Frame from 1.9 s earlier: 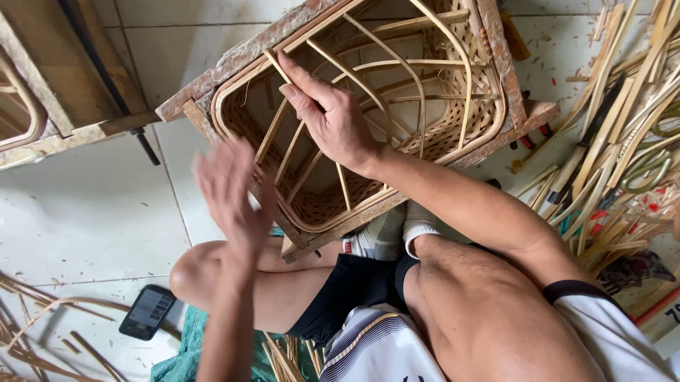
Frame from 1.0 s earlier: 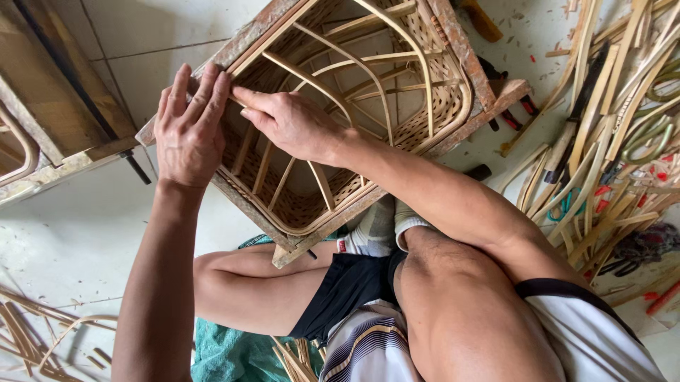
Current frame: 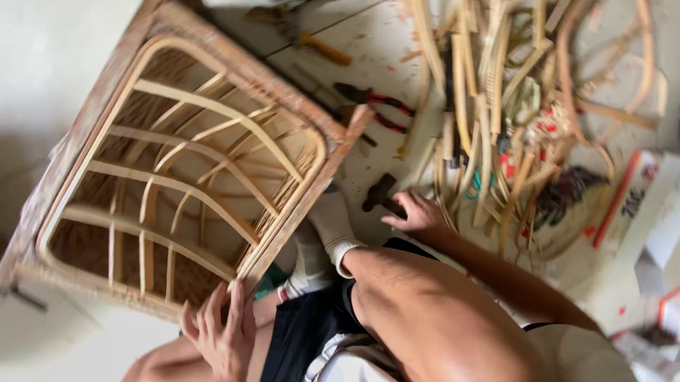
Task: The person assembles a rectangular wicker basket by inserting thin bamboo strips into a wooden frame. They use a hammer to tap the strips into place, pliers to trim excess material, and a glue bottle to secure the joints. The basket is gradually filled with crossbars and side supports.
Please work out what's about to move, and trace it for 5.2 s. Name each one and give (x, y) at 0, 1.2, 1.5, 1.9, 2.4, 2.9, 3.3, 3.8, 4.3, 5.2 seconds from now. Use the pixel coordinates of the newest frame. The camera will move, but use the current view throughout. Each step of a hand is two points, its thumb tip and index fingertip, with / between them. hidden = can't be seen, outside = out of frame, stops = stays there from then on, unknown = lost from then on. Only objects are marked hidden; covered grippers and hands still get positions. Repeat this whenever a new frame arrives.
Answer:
wicker basket in wooden frame: (183, 175) (218, 161) (208, 167) (208, 173) (177, 190) (177, 190) (177, 190) (177, 190) (177, 190) (188, 182)
hammer: (391, 204) (367, 177) (382, 157) (388, 159) (275, 276) (162, 253) (143, 101) (162, 44) (234, 24) (355, 172)
left hand: (243, 300)/(237, 283) (273, 271)/(249, 263) (231, 292)/(180, 299) (219, 286)/(198, 274) (212, 295)/(212, 263) (196, 284)/(205, 254) (49, 176)/(61, 174) (98, 123)/(130, 170) (101, 108)/(117, 130) (250, 287)/(242, 272)
right hand: (388, 215)/(398, 192) (374, 187)/(351, 167) (393, 170)/(376, 150) (394, 169)/(377, 148) (302, 277)/(262, 264) (198, 247)/(161, 226) (177, 113)/(169, 102) (197, 70)/(192, 63) (247, 49)/(247, 46) (358, 182)/(350, 160)

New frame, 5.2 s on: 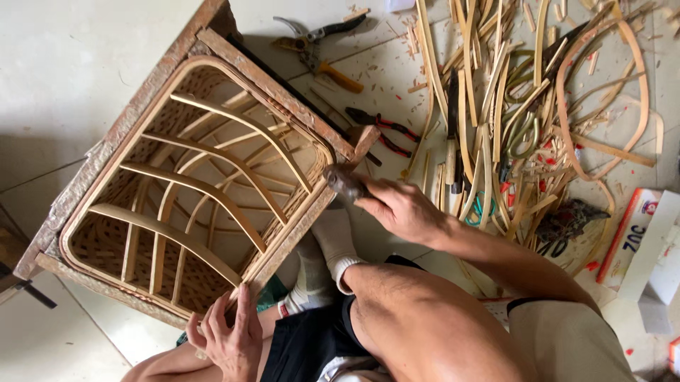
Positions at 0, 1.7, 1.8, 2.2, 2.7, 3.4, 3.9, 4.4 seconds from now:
wicker basket in wooden frame: (200, 191) (194, 205) (196, 200) (217, 186) (212, 185) stops
hammer: (359, 191) (390, 209) stops
small glue bottle with red cap: (401, 4) (375, 29) (374, 25) (204, 117) (111, 185) (100, 191) (130, 154) (134, 148)
left hand: (249, 301)/(242, 285) (238, 326)/(194, 313) (240, 321)/(197, 307) (218, 298)/(179, 292) (169, 210)/(91, 241) (176, 209)/(93, 242) (174, 214)/(88, 252) (168, 216)/(83, 254)
right hand: (361, 201)/(355, 179) (374, 17)/(362, 26) (371, 15)/(354, 16) (275, 125)/(243, 78) (206, 159)/(175, 135) (195, 154)/(173, 139) (215, 131)/(197, 110) (216, 119)/(199, 102)

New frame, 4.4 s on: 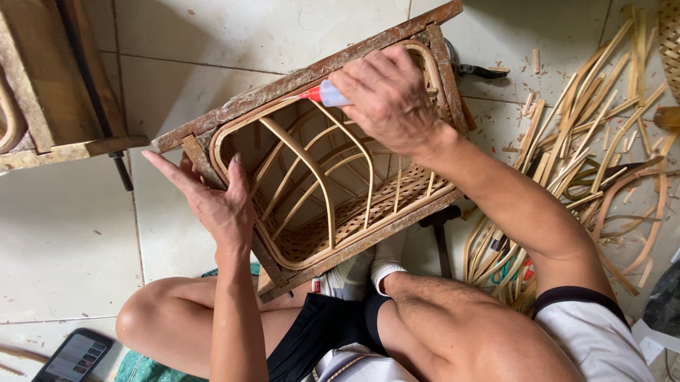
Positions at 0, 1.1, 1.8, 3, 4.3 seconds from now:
small glue bottle with red cap: (330, 93) (374, 76) (395, 57) (411, 121) (428, 163)
left hand: (234, 158)/(145, 157) (208, 174)/(124, 166) (190, 180)/(110, 165) (174, 181)/(91, 166) (163, 179)/(90, 166)
right hand: (332, 96)/(335, 75) (377, 75)/(380, 57) (400, 55)/(402, 39) (416, 119)/(408, 125) (429, 159)/(423, 166)

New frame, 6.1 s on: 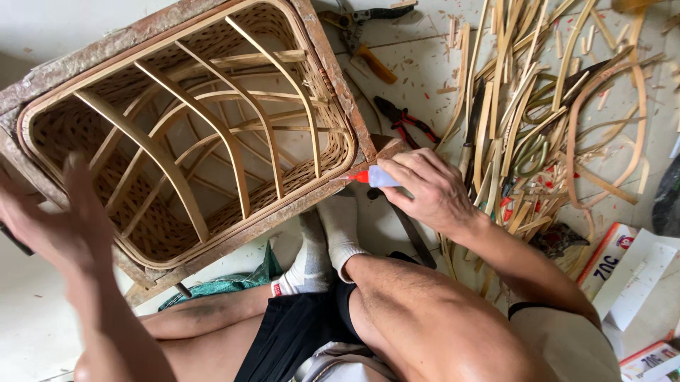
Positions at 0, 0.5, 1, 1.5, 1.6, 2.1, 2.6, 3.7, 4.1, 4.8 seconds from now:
small glue bottle with red cap: (380, 176) (376, 176) (359, 185) (351, 187) (343, 188) (326, 193) (311, 197) (283, 210) (205, 168) (186, 179)
right hand: (386, 188)/(382, 160) (385, 186)/(379, 162) (371, 192)/(360, 170) (362, 194)/(351, 172) (355, 194)/(343, 173) (340, 199)/(324, 179) (323, 203)/(308, 183) (298, 215)/(281, 200) (210, 164)/(187, 162) (184, 179)/(169, 174)

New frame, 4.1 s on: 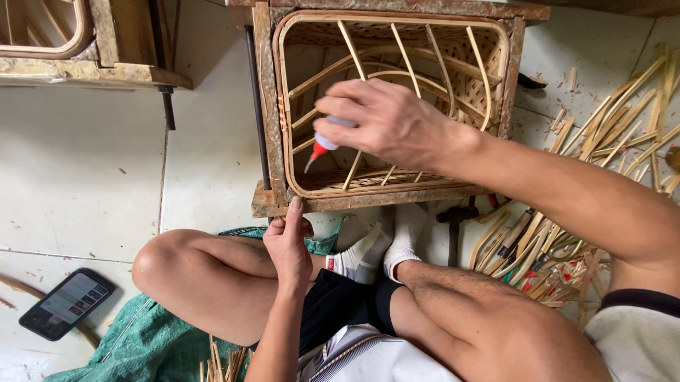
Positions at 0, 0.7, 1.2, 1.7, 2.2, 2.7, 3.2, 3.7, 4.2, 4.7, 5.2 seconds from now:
small glue bottle with red cap: (331, 134) (307, 135) (309, 94) (309, 59) (299, 60) (293, 32) (293, 14) (320, 4) (350, 43) (371, 43) (386, 49)
left hand: (296, 205)/(304, 219) (299, 204)/(307, 215) (301, 207)/(307, 217) (302, 209)/(308, 220) (303, 213)/(309, 223) (301, 216)/(307, 227) (296, 217)/(301, 226) (292, 216)/(297, 225) (289, 218)/(295, 229) (287, 220)/(293, 229) (277, 225)/(285, 239)
right hand: (336, 132)/(322, 121) (305, 134)/(297, 123) (315, 90)/(303, 81) (314, 47)/(306, 41) (304, 55)/(294, 42) (298, 28)/(287, 18) (299, 10)/(290, 0) outside (351, 50)/(361, 28) (370, 47)/(379, 29) (386, 55)/(398, 36)

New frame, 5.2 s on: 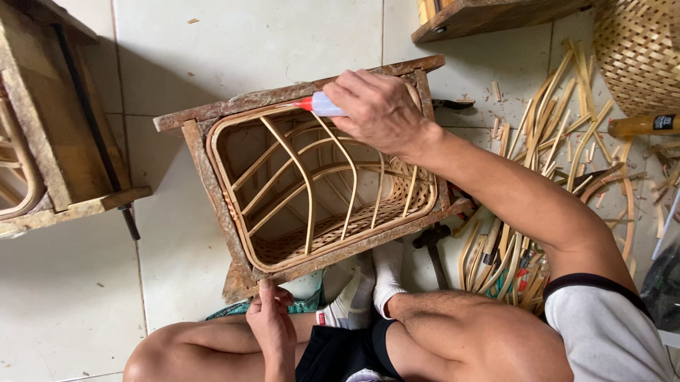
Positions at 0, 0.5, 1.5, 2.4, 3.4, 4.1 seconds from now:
small glue bottle with red cap: (324, 104) (335, 105) (336, 102) (405, 102) (397, 142) (406, 174)
left hand: (270, 282)/(280, 294) (310, 270)/(317, 271) (281, 279)/(293, 280) (270, 285)/(286, 289) (306, 270)/(308, 270) (308, 268)/(310, 268)
right hand: (326, 108)/(330, 91) (341, 111)/(345, 94) (344, 102)/(346, 87) (395, 116)/(404, 99) (400, 140)/(394, 149) (409, 169)/(399, 177)

